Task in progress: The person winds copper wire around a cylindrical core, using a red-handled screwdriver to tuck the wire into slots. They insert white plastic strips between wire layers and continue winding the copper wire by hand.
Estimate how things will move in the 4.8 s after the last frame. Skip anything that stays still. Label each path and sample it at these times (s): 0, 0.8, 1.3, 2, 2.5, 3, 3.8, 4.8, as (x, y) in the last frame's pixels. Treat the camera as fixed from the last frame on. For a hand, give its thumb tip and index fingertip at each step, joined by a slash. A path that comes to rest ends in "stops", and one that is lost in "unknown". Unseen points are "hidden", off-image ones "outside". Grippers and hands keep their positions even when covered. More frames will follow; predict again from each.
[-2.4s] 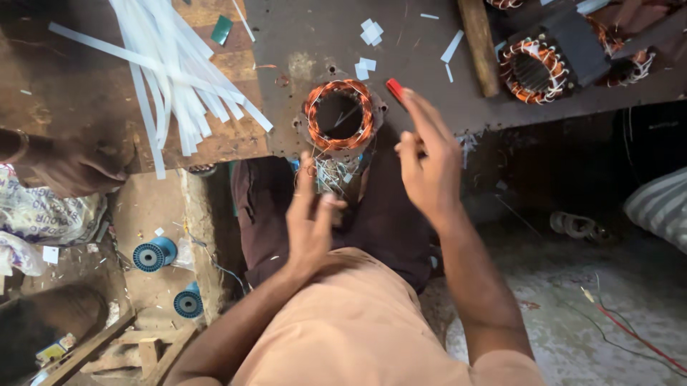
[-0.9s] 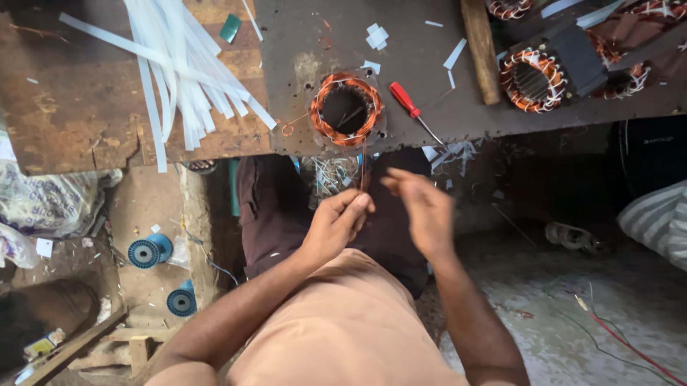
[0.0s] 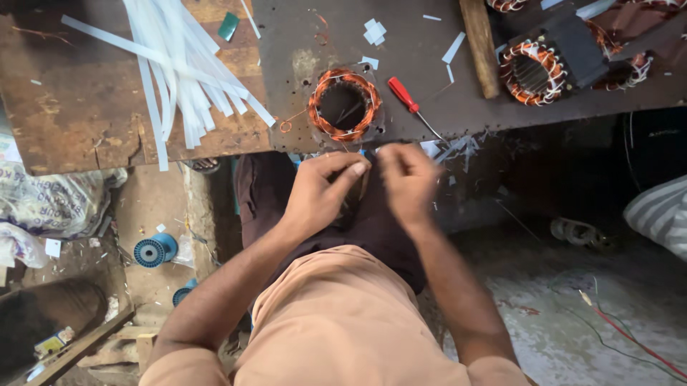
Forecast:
copper-wound stator core: (343, 105) (343, 105) (343, 105) (340, 104) (326, 108) stops
left hand: (360, 170)/(365, 161) (343, 194)/(363, 166) (345, 169)/(347, 161) (355, 181)/(360, 168) (343, 159)/(361, 165) (352, 177)/(364, 189) (367, 197)/(373, 194) (342, 177)/(353, 160)
right hand: (380, 156)/(379, 155) (369, 182)/(367, 178) (391, 126)/(394, 125) (348, 133)/(357, 111) (372, 198)/(368, 188) (351, 137)/(349, 117) (355, 180)/(354, 167) (384, 176)/(384, 181)

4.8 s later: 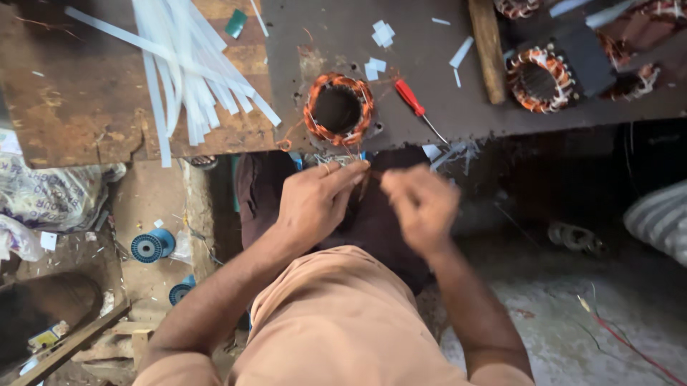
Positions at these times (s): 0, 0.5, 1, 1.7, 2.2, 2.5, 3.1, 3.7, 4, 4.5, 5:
copper-wound stator core: (338, 109) (338, 109) (338, 109) (338, 109) (338, 109) (331, 112) (326, 118) (420, 186) (463, 187) (437, 185) (437, 185)
left hand: (349, 180)/(362, 164) (340, 195)/(362, 166) (352, 185)/(363, 171) (334, 198)/(337, 194) (319, 102)/(294, 84) (314, 103)/(307, 91) (257, 91)/(259, 107) (340, 110)/(331, 110) (343, 112)/(332, 110) (403, 130)/(412, 92) (352, 136)/(391, 100)
right hand: (392, 180)/(392, 186) (369, 184)/(366, 181) (393, 167)/(379, 171) (373, 165)/(360, 170) (354, 97)/(366, 66) (340, 90)/(350, 84) (338, 97)/(352, 76) (435, 185)/(447, 150) (477, 181)/(497, 163) (472, 177)/(488, 178) (425, 185)/(442, 191)

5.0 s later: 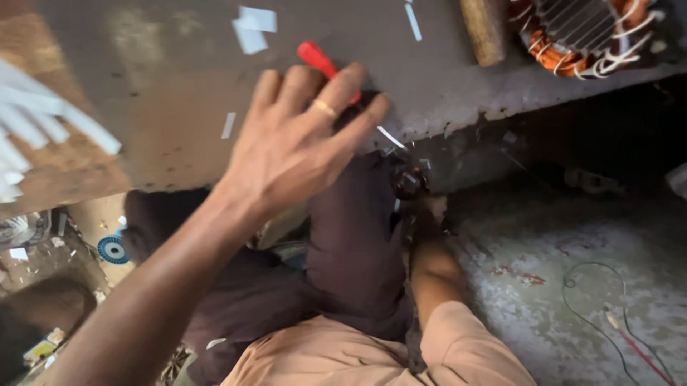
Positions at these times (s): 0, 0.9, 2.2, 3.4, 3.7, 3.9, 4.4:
copper-wound stator core: (585, 21) (585, 21) (468, 80) (337, 111) stops
red-handled screwdriver: (350, 94) (296, 122) (375, 39) stops
left hand: (341, 136)/(376, 99) (295, 165)/(330, 127) (345, 126)/(346, 118) (336, 159)/(343, 118) (340, 154)/(340, 132) (341, 155)/(339, 133) (340, 161)/(336, 133)
right hand: (414, 182)/(431, 186) (406, 180)/(412, 185) (474, 99)/(485, 91) (377, 149)/(373, 122) (352, 154)/(357, 127) (354, 158)/(357, 129) (355, 159)/(355, 129)

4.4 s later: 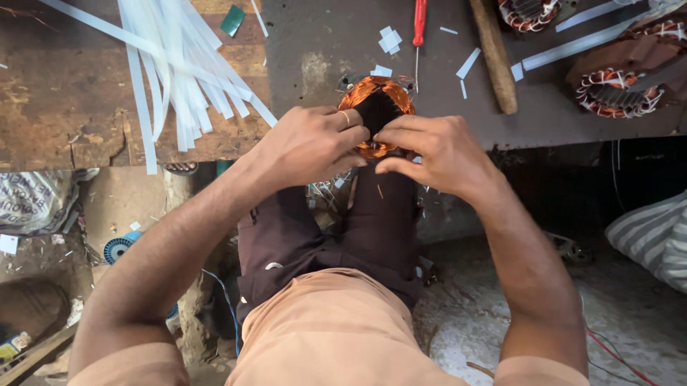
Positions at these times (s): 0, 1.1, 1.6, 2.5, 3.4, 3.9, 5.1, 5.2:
copper-wound stator core: (377, 114) (377, 116) (374, 123) (366, 119) (367, 121) (364, 122) (369, 122) (370, 120)
left hand: (361, 166)/(361, 136) (354, 161)/(358, 134) (346, 161)/(350, 132) (354, 165)/(354, 139) (357, 166)/(348, 145) (356, 181)/(363, 140) (351, 164)/(352, 135) (343, 168)/(348, 133)
right hand: (379, 167)/(381, 135) (365, 159)/(378, 138) (393, 165)/(377, 141) (361, 169)/(373, 141) (370, 164)/(371, 137) (409, 150)/(382, 132) (363, 163)/(376, 139) (363, 166)/(374, 139)

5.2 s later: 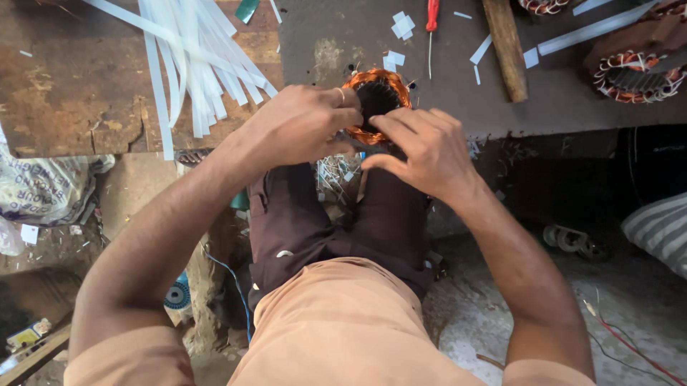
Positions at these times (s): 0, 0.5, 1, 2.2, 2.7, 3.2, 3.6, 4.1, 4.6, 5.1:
left hand: (348, 159)/(354, 123) (354, 148)/(352, 126) (346, 162)/(359, 126) (349, 155)/(351, 121) (344, 144)/(351, 123) (340, 140)/(349, 120) (342, 150)/(349, 125) (346, 160)/(351, 131) (354, 154)/(362, 125) (360, 100)/(339, 74)
right hand: (369, 156)/(379, 129) (370, 150)/(376, 129) (407, 139)/(382, 118) (357, 148)/(372, 128) (371, 149)/(374, 127) (373, 164)/(367, 130) (386, 152)/(371, 126) (369, 168)/(371, 135) (375, 155)/(379, 129) (397, 114)/(415, 101)

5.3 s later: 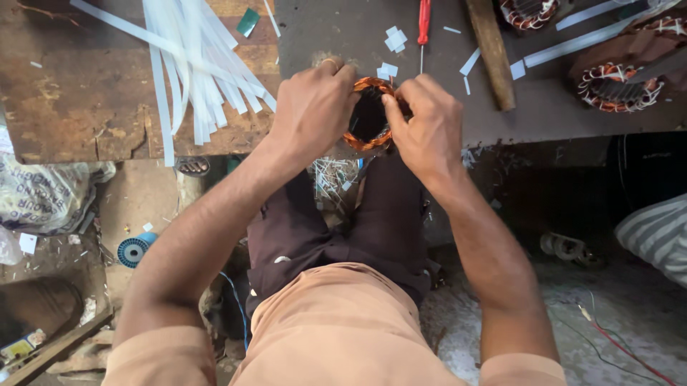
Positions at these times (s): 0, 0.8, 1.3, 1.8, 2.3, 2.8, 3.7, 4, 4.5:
copper-wound stator core: (371, 113) (371, 113) (371, 113) (371, 113) (371, 113) (350, 108) stops
left hand: (355, 93)/(347, 81) (361, 33)/(364, 22) (397, 46)/(397, 35) (396, 74)/(415, 44) (412, 163)/(395, 93) (350, 157)/(363, 109) (347, 194)/(358, 183) (353, 182)/(347, 166) (362, 145)/(358, 126)
right hand: (385, 97)/(398, 95) (394, 139)/(396, 120) (405, 108)/(415, 77) (422, 95)/(424, 77) (426, 97)/(447, 67) (452, 123)/(464, 121) (465, 148)/(477, 136) (400, 165)/(404, 143) (391, 157)/(380, 168)

